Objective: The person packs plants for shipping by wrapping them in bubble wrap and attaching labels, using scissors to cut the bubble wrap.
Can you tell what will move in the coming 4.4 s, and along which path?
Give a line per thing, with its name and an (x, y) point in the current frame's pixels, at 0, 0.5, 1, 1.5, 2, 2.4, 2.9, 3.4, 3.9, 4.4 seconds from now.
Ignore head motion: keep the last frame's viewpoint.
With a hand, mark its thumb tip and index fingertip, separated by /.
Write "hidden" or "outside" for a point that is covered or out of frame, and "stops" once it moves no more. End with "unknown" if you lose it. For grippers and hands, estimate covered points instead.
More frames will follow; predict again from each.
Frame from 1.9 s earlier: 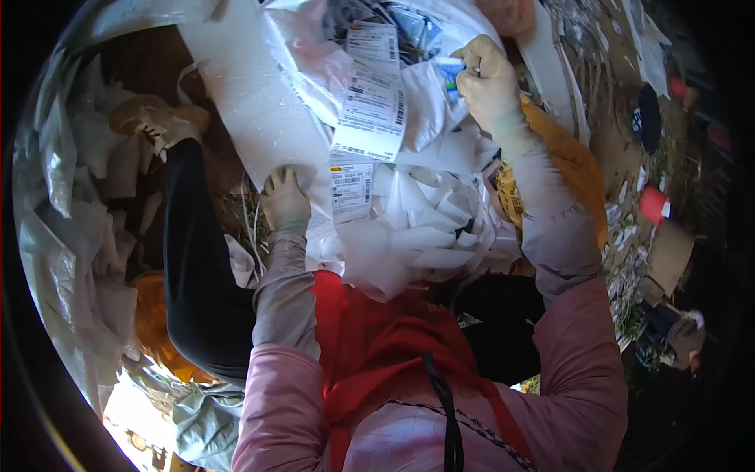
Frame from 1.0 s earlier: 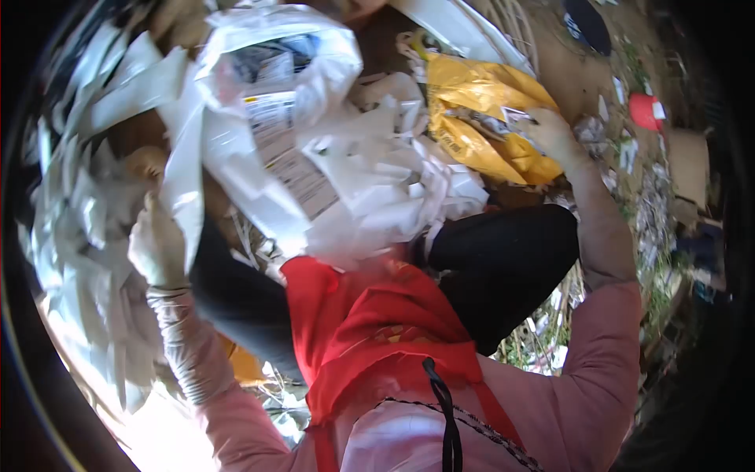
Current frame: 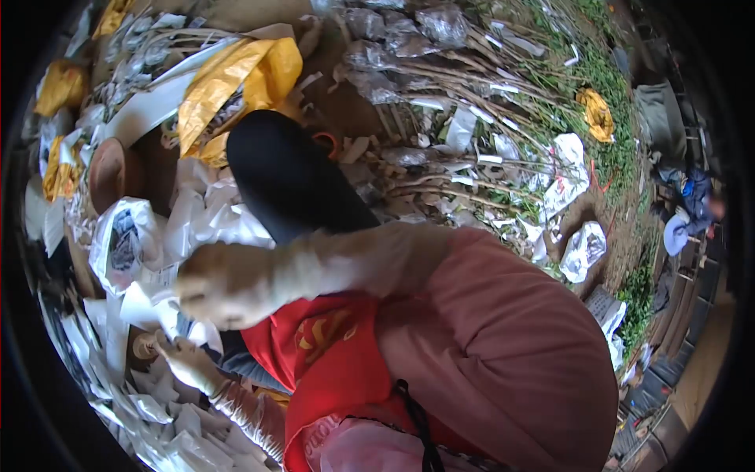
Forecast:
long white bubble mailer: (146, 307) (177, 302) (163, 296) (167, 323) (160, 342) (160, 334) (163, 366) (177, 354) (198, 343) (190, 337)
sapling with small plastic-wrapped root ball: (442, 165) (439, 161) (438, 69) (269, 312) (244, 332) (264, 294) (274, 334) (240, 361) (285, 383) (282, 376)
pruning shears: hidden hidden hidden hidden hidden hidden hidden hidden (199, 139) (165, 156)
small blue and white packet: (180, 234) (183, 303) (192, 300) hidden hidden hidden hidden hidden hidden hidden
left hand: (175, 339)/(158, 330) (175, 317)/(164, 315) (189, 318)/(178, 312) (215, 321)/(192, 316) (193, 313)/(181, 307) (202, 304)/(196, 300) (228, 363)/(186, 356) (250, 366)/(235, 364) (279, 406)/(268, 399) (268, 369)/(265, 375)
right hand: (211, 314)/(189, 306) (429, 154)/(430, 143) (421, 85)/(416, 73) (249, 327)/(259, 318) (289, 328)/(228, 294) (439, 284)/(425, 247) (231, 333)/(238, 331) (211, 345)/(210, 335) (217, 129)/(222, 123) (186, 130)/(184, 121)

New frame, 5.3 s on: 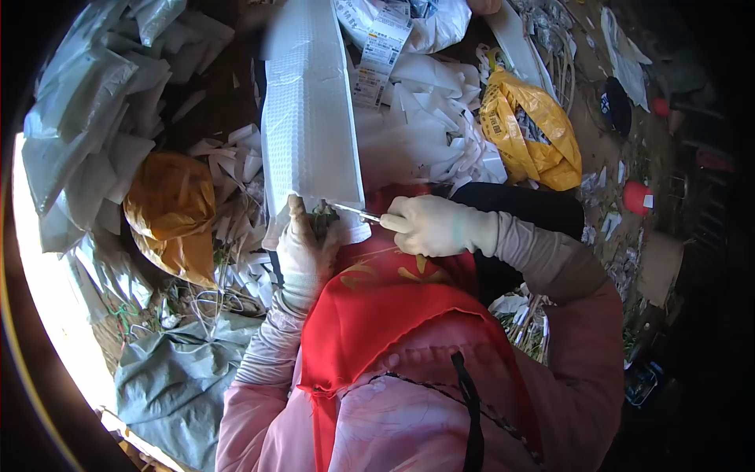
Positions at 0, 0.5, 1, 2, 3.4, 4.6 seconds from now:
long white bubble mailer: (309, 118) (289, 115) (305, 115) (335, 116) (371, 81) (318, 101)
sapling with small plastic-wrapped root ball: (321, 217) (321, 219) (321, 235) hidden hidden hidden
pruning shears: (372, 217) (365, 209) (362, 221) (524, 127) stops
white adhesive backing strip: hidden hidden (314, 233) (352, 228) (503, 156) hidden
left hand: (331, 226)/(289, 189) (325, 225)/(282, 189) (308, 254)/(288, 206) (306, 213)/(328, 190) (324, 167)/(356, 141) (269, 180)/(280, 190)
right hand: (402, 246)/(410, 237) (364, 231)/(376, 228) (385, 243)/(387, 244) (396, 224)/(386, 189) (507, 176)/(507, 163) (350, 180)/(350, 187)

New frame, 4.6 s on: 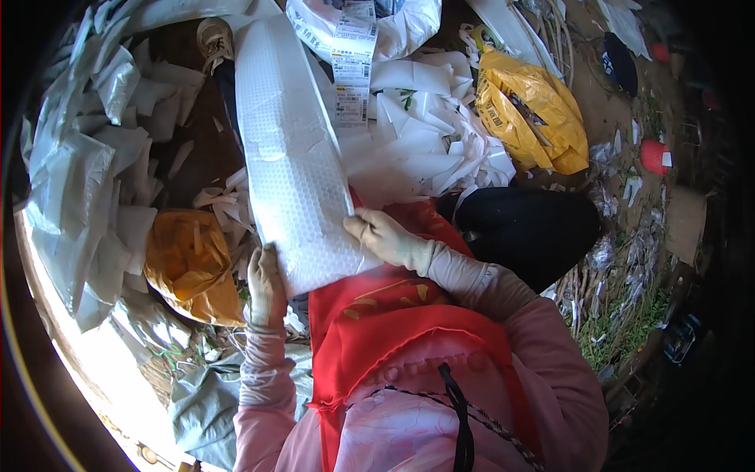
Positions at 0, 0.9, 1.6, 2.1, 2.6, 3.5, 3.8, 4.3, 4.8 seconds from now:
long white bubble mailer: (291, 153) (282, 126) (282, 126) (270, 150) (266, 145) (27, 160) hidden hidden hidden
long white bubble mailer: hidden hidden hidden hidden (286, 50) (286, 50) (286, 50) (286, 66) (283, 54)
strip of shipping labels: (353, 65) (364, 68) (380, 42) stops
single shipping label: (350, 107) (381, 151) (558, 156) (299, 138) (300, 148) (38, 168) hidden hidden hidden
left hand: (265, 247)/(278, 251) (367, 95)/(376, 104) (359, 202)/(350, 166) (349, 265)/(350, 230) (340, 272)/(328, 248) (93, 157)/(56, 158) (187, 81)/(181, 69) (336, 152)/(309, 128) (306, 119)/(304, 117)
right hand: (344, 226)/(347, 230) (413, 141)/(423, 91) (545, 85)/(532, 53) (261, 150)/(263, 119) (300, 216)/(296, 177) (226, 126)/(224, 99) (510, 104)/(510, 106) (516, 90)/(523, 81) (509, 79)/(517, 72)

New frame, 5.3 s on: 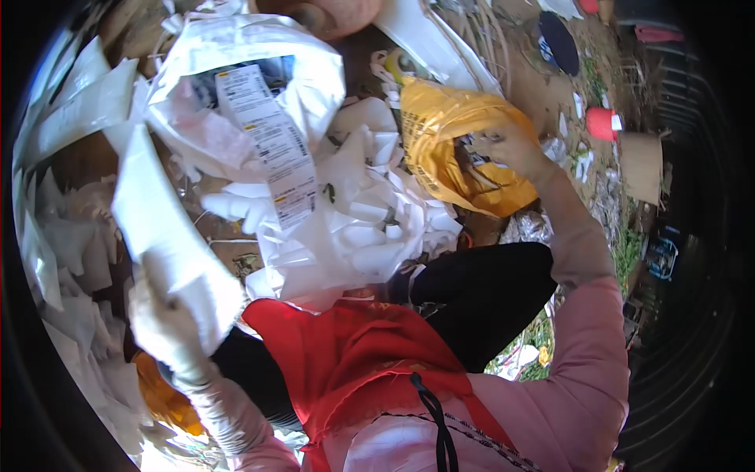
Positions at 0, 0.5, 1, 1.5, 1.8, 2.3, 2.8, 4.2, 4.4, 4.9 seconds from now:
long white bubble mailer: (175, 242) (190, 202) (191, 188) (201, 229) (197, 216) (188, 211) (175, 224) (232, 227) (232, 228) (216, 217)
sapling with large plastic-wrapped root ball: hidden hidden hidden hidden hidden (443, 330) (443, 330) (423, 380) (417, 384) (368, 327)
pruning shears: hidden hidden hidden hidden hidden hidden hidden (506, 286) (506, 286) (494, 216)
left hand: (165, 300)/(147, 259) (223, 284)/(211, 236) (228, 268)/(212, 226) (312, 320)/(298, 288) (281, 344)/(262, 314) (258, 306)/(240, 281) (240, 304)/(223, 282) (316, 369)/(310, 352) (337, 369)/(330, 353) (386, 364)/(403, 348)
right hand: (479, 146)/(470, 133) (265, 57)/(265, 44) (271, 103)/(262, 86) (297, 282)/(290, 277) (340, 377)/(339, 358) (510, 321)/(510, 315) (466, 319)/(471, 310) (455, 398)/(409, 414) (455, 397)/(399, 419) (474, 244)/(478, 234)

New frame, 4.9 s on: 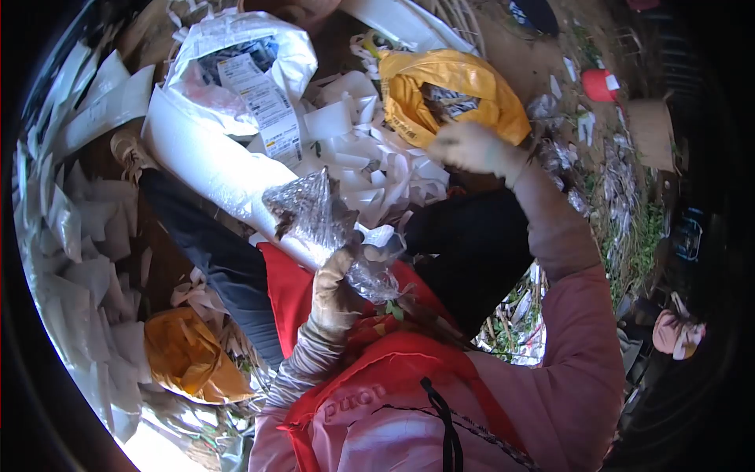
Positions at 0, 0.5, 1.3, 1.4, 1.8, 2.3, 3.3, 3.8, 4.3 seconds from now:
sapling with large plastic-wrapped root ball: (321, 218) (324, 198) (327, 267) (328, 280) (327, 291) (331, 289) (349, 275) (380, 275) (380, 263)
pruning shears: (451, 128) (448, 106) (426, 275) (464, 264) (480, 260) (394, 285) (397, 257) (455, 199) (453, 188)
left hand: (340, 260)/(362, 251) (370, 241)/(375, 226) (378, 310)/(398, 288) (405, 324)/(409, 302) (407, 332)/(406, 308) (413, 320)/(390, 297) (414, 303)/(410, 291) (427, 335)/(435, 317) (415, 326)/(422, 314)
right hand: (433, 154)/(442, 152) (456, 116)/(462, 107) (436, 287)/(404, 268) (464, 286)/(425, 260) (470, 275)/(475, 238) (417, 286)/(423, 241) (398, 259)/(404, 238) (432, 242)/(445, 219) (465, 215)/(482, 191)

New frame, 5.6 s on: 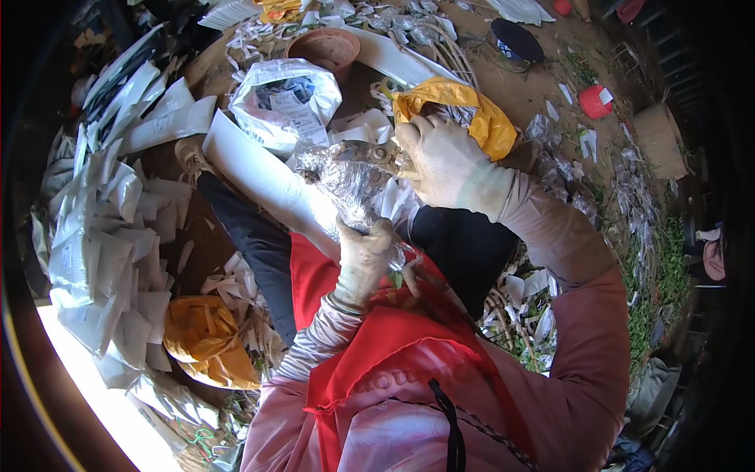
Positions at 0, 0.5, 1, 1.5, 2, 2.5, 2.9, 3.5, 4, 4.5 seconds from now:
sapling with large plastic-wrapped root ball: (352, 186) (350, 188) (326, 195) (333, 193) (341, 181) (342, 189) (342, 186) (356, 183) stops
pruning shears: (380, 156) (381, 157) (421, 158) (403, 168) (407, 198) (389, 208) (410, 169) (400, 189) (398, 186) (408, 180)
left hand: (386, 223)/(370, 208) (380, 226)/(367, 215) (368, 241)/(374, 207) (374, 239)/(387, 207) (382, 230)/(385, 219) (377, 225)/(371, 211) (384, 227)/(383, 209) (395, 227)/(389, 203) (384, 223)/(386, 206) (390, 227)/(392, 207)
right hand: (407, 171)/(408, 138) (416, 172)/(410, 137) (436, 178)/(427, 139) (416, 190)/(411, 142) (424, 208)/(417, 155) (412, 218)/(409, 191) (419, 192)/(416, 148) (411, 216)/(415, 213) (412, 213)/(413, 205) (421, 208)/(411, 197)

